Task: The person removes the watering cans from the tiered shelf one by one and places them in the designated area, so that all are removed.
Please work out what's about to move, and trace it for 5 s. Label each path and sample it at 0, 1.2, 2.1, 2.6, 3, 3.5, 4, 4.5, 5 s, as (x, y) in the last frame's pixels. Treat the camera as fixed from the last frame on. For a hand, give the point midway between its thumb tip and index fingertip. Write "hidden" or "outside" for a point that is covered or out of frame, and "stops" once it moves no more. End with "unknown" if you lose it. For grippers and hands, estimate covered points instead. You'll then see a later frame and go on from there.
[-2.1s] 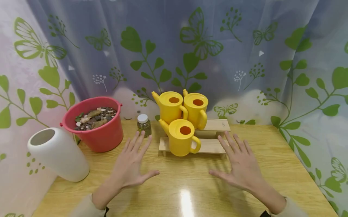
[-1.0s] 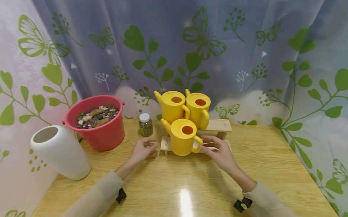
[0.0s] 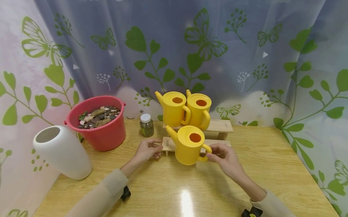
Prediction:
yellow watering can: (189, 145) (253, 131) (244, 129) (242, 131) (245, 134) stops
yellow watering can: (198, 110) (198, 110) (198, 110) (198, 110) (198, 110) (198, 110) (198, 110) (199, 111) (207, 112)
right hand: (205, 150) (266, 142) (247, 135) (244, 137) (250, 130) (226, 120) (204, 121) (204, 120) (214, 119)

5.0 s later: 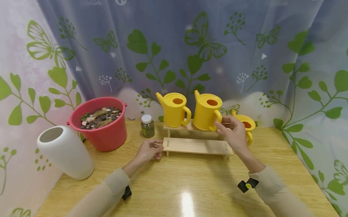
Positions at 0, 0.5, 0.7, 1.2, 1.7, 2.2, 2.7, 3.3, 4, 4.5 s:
yellow watering can: (207, 112) (236, 110) (251, 109) (279, 116) (276, 129) (274, 132) (274, 133) (277, 131) stops
right hand: (214, 120) (242, 120) (257, 120) (282, 126) (278, 136) (275, 139) (276, 140) (263, 125) (202, 116) (186, 113)

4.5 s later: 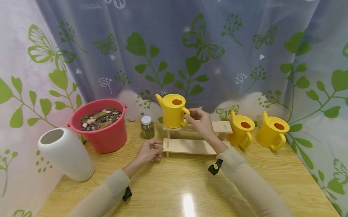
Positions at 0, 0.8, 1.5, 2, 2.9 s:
yellow watering can: (174, 111) (179, 115) (220, 127) (269, 139) (271, 159)
right hand: (185, 114) (192, 120) (234, 136) (280, 151) (277, 166)

